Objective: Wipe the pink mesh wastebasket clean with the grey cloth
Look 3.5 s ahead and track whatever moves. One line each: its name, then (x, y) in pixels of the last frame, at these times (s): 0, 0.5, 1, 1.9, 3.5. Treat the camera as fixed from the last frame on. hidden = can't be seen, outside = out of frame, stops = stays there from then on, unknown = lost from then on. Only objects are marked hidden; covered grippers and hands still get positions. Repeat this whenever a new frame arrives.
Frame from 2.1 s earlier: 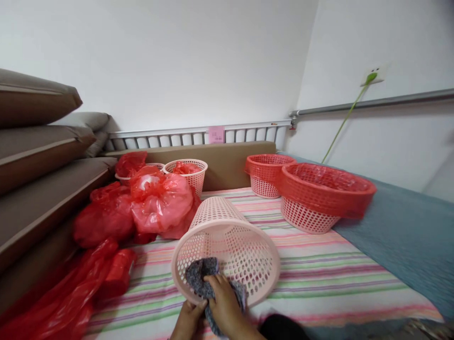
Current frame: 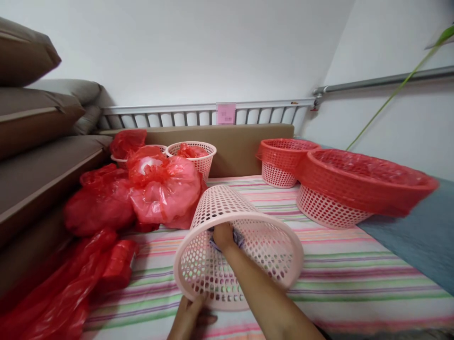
pink mesh wastebasket: (236, 246) (226, 247) (216, 247) (229, 246) (236, 245)
grey cloth: (219, 278) (215, 279) (218, 303) hidden (226, 253)

